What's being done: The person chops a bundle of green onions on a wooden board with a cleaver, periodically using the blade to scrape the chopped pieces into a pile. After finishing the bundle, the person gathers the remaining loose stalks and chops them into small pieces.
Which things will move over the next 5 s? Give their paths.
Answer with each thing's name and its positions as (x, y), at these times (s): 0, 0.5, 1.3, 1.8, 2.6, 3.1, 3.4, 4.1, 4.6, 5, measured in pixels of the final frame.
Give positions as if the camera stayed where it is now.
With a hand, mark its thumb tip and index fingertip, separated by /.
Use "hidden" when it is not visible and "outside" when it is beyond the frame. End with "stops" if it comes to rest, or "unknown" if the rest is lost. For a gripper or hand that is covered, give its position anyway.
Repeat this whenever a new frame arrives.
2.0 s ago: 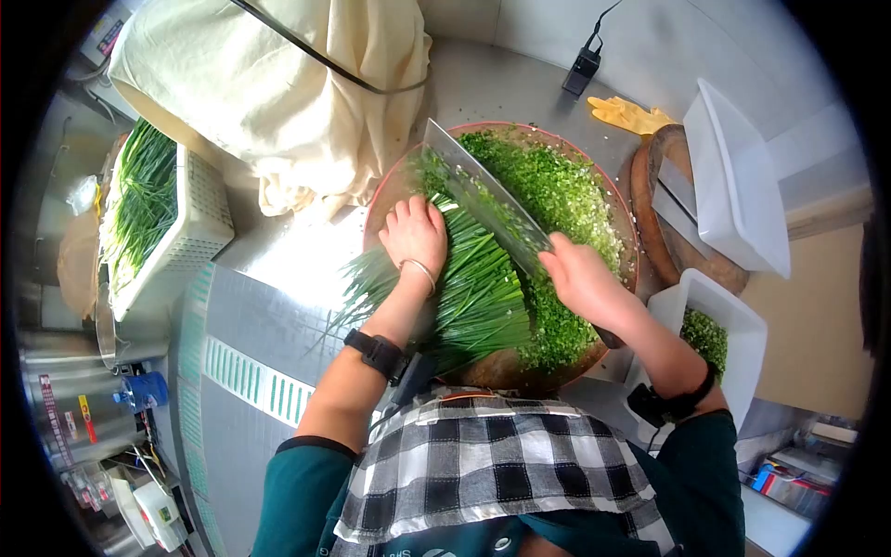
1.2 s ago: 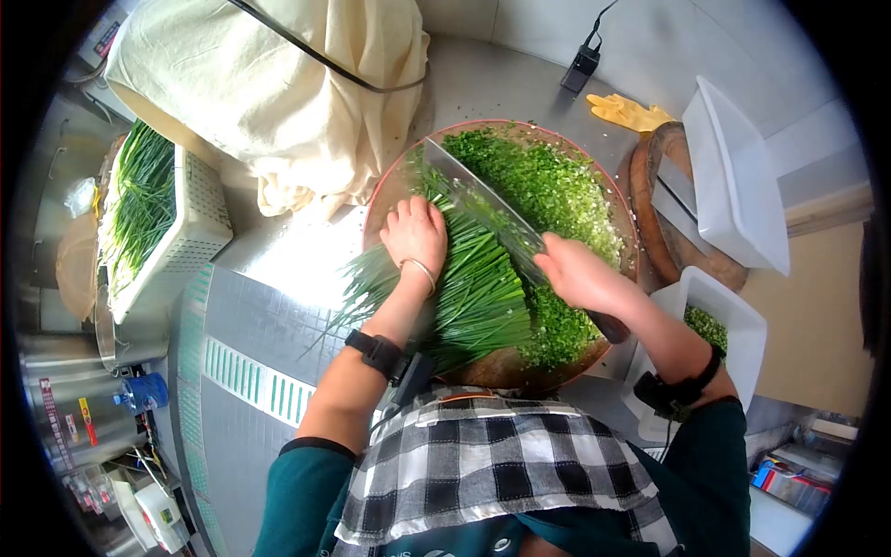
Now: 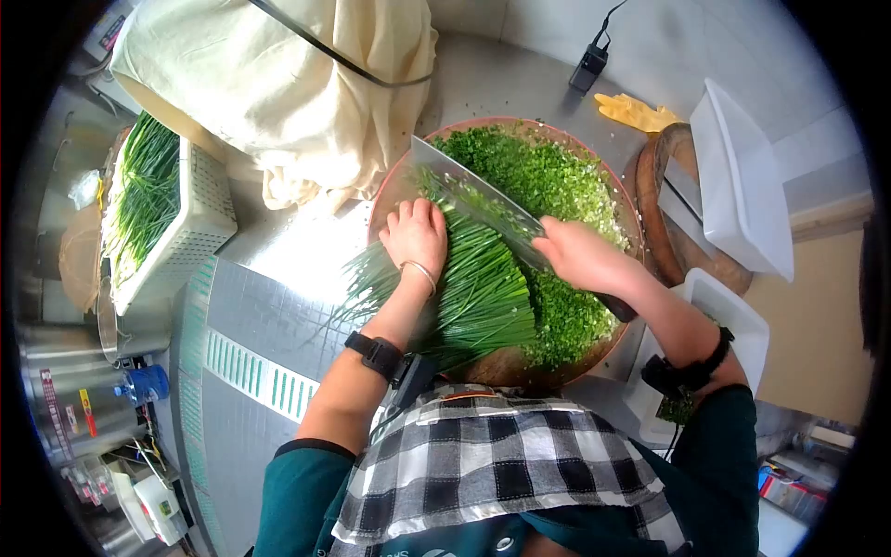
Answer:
steel cleaver: (476, 202) (470, 188) (458, 196) (486, 201) (534, 246) (526, 236) (511, 238) (513, 224) (466, 194) (467, 200)
left hand: (431, 206)/(424, 207) (422, 207)/(420, 208) (431, 211)/(428, 209) (444, 210)/(438, 210) (490, 255)/(486, 247) (488, 255)/(482, 246) (488, 255)/(487, 246) (441, 207)/(432, 208) (444, 217)/(436, 218) (446, 220)/(442, 217)
right hand: (538, 239)/(549, 242) (530, 226)/(541, 224) (515, 246)/(523, 245) (534, 250)/(543, 251) (577, 327)/(585, 324) (563, 310)/(574, 313) (548, 312)/(558, 313) (566, 288)/(579, 288) (514, 248)/(522, 250) (516, 254)/(528, 257)

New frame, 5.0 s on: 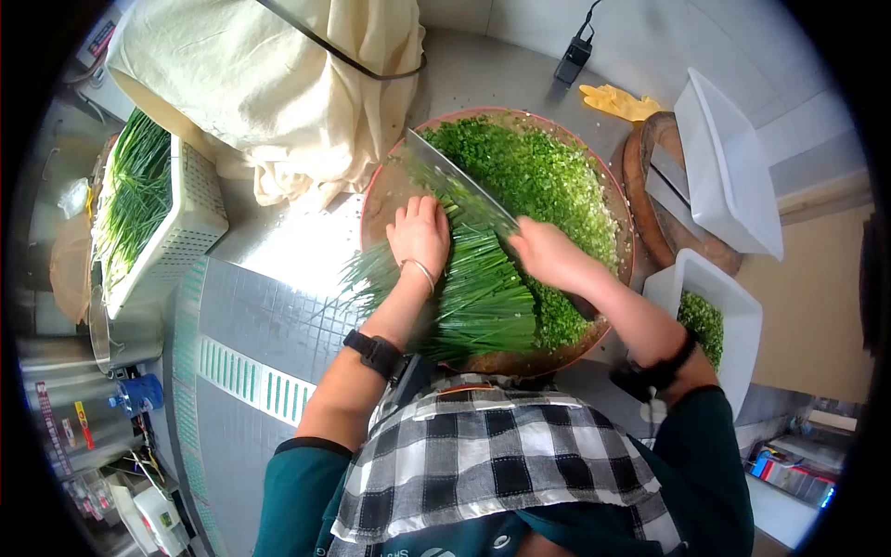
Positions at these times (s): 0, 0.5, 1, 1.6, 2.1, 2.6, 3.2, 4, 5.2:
steel cleaver: (459, 185) (473, 201) (474, 197) (463, 195) (459, 180) (482, 189) (511, 208) (476, 209) (493, 221)
left hand: (438, 207)/(434, 204) (436, 208)/(428, 205) (428, 214)/(422, 213) (431, 216)/(426, 213) (428, 226)/(418, 216) (460, 224)/(455, 215) (424, 201)/(426, 194) (472, 253)/(468, 245) (417, 205)/(405, 211)
right hand: (509, 236)/(521, 240) (533, 242)/(542, 246) (535, 233)/(546, 236) (525, 230)/(533, 232) (505, 222)/(517, 224) (528, 242)/(536, 245) (557, 267)/(565, 271) (524, 267)/(530, 267) (539, 275)/(549, 278)

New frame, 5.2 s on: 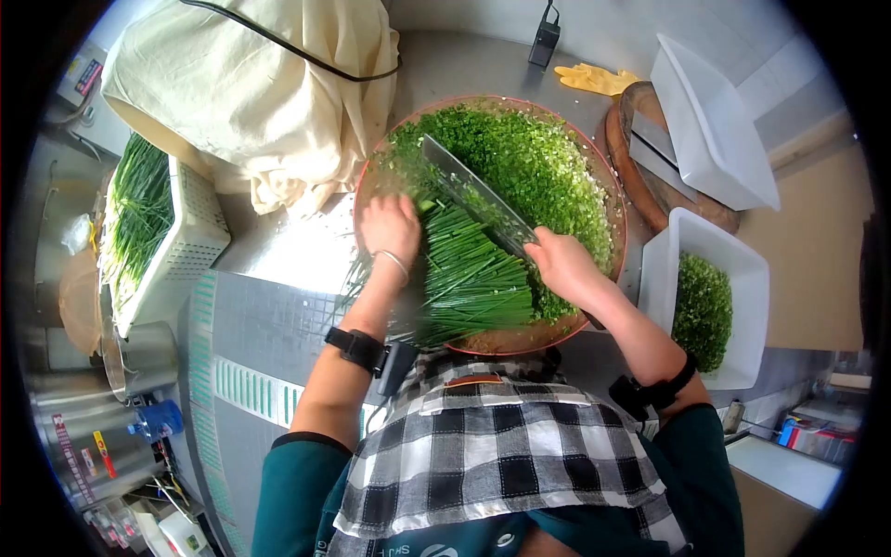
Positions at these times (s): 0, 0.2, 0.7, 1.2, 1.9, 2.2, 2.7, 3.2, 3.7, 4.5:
steel cleaver: (476, 196) (473, 186) (442, 176) (431, 174) (441, 180) (415, 184) (447, 179) (483, 192) (539, 225) (543, 270)
left hand: (404, 193)/(394, 201) (413, 198)/(406, 204) (418, 204)/(412, 205) (419, 206)/(414, 206) (417, 207)/(411, 206) (419, 208)/(416, 209) (412, 204)/(400, 195) (474, 254)/(460, 232) (491, 312)/(487, 243) (500, 301)/(484, 242)
right hand: (527, 242)/(539, 245) (535, 238)/(551, 238) (497, 213)/(510, 218) (486, 208)/(499, 213) (504, 210)/(517, 213) (469, 215)/(482, 215) (502, 220)/(513, 218) (546, 250)/(552, 246) (577, 311)/(580, 298) (571, 350)/(576, 340)

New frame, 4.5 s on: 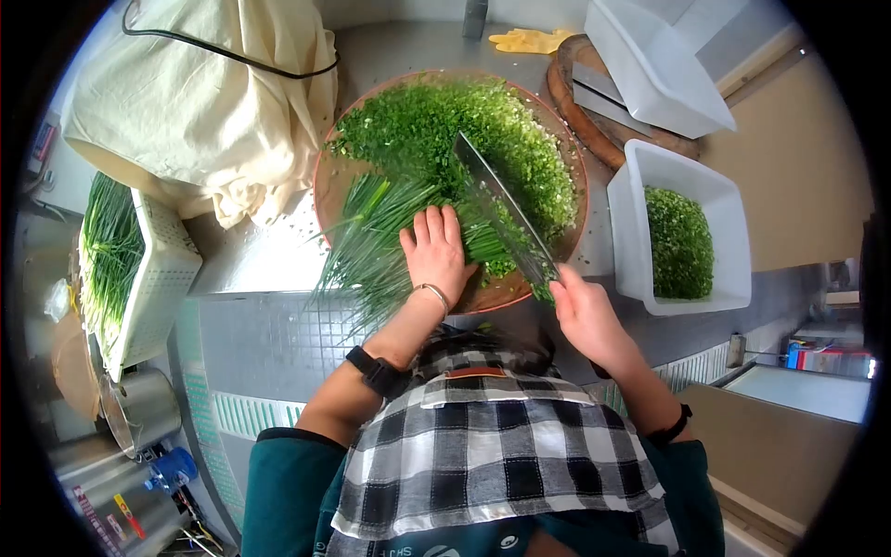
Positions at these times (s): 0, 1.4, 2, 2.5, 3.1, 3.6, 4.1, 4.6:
steel cleaver: (505, 212) (471, 186) (471, 183) (466, 183) (464, 182) (483, 203) (492, 211) (476, 187)
right hand: (552, 285)/(555, 275) (514, 250)/(523, 250) (512, 242)/(523, 241) (506, 251)/(515, 253) (502, 248)/(511, 247) (518, 264)/(528, 262) (536, 283)/(548, 282) (522, 260)/(534, 259)

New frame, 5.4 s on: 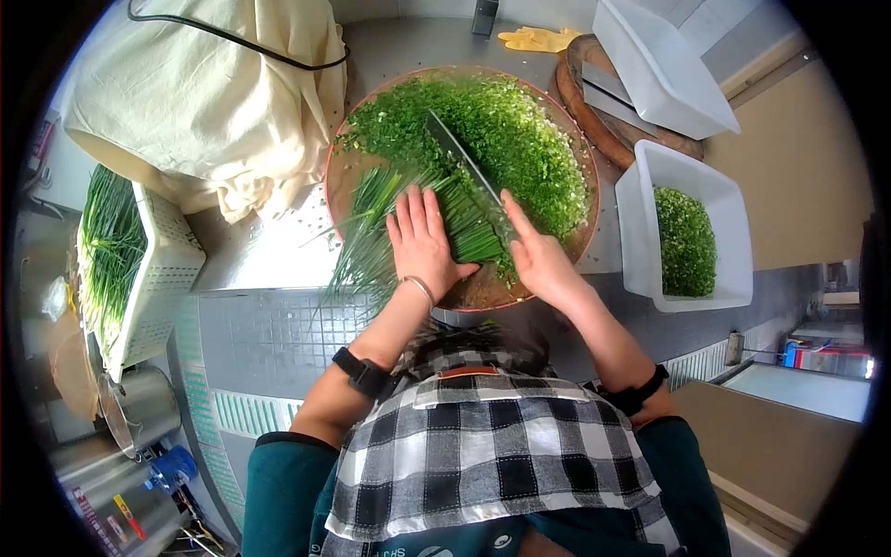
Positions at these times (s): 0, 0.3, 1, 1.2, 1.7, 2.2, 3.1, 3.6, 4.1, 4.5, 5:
steel cleaver: (465, 167) (492, 195) (478, 192) (448, 162) (462, 167) (425, 155) (427, 156) (432, 160) (427, 154) (444, 161) (395, 159)
bundle of green onions: (414, 231) (411, 228) (407, 227) (406, 226) (404, 225) (402, 223) (396, 223) (403, 224) (413, 232) (406, 227) (402, 226)
left hand: (470, 260)/(428, 185) (469, 259)/(434, 195) (464, 259)/(435, 197) (464, 260)/(435, 197) (462, 251)/(411, 182) (457, 254)/(419, 190) (446, 238)/(423, 191) (392, 186)/(354, 151) (461, 246)/(393, 187) (434, 229)/(385, 184) (430, 228)/(390, 185)
right hand: (515, 245)/(512, 191) (551, 281)/(545, 218) (536, 270)/(528, 210) (507, 251)/(489, 194) (521, 246)/(510, 191) (489, 235)/(469, 183) (486, 236)/(470, 182) (488, 236)/(471, 181) (485, 237)/(468, 180) (505, 232)/(493, 172) (481, 216)/(446, 171)

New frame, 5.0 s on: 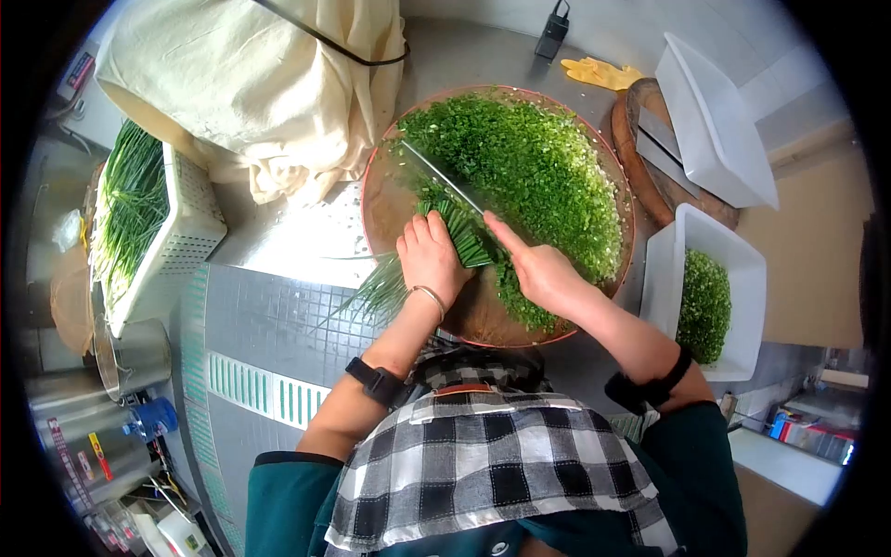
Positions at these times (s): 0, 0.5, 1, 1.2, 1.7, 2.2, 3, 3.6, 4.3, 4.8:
steel cleaver: (441, 182) (438, 176) (454, 197) (424, 173) (422, 179) (442, 196) (410, 181) (400, 177) (424, 185) (388, 181)
left hand: (462, 255)/(431, 205) (463, 261)/(431, 211) (459, 265)/(419, 214) (457, 265)/(423, 220) (458, 262)/(423, 217) (461, 262)/(423, 217) (458, 269)/(420, 222) (457, 268)/(419, 222) (449, 273)/(403, 225) (451, 272)/(413, 226)
right hand: (516, 258)/(492, 208) (513, 250)/(487, 200) (548, 267)/(513, 213) (506, 239)/(473, 190) (507, 240)/(477, 197) (531, 253)/(496, 206) (493, 226)/(460, 183) (483, 226)/(451, 183) (507, 238)/(472, 192) (477, 231)/(442, 190)

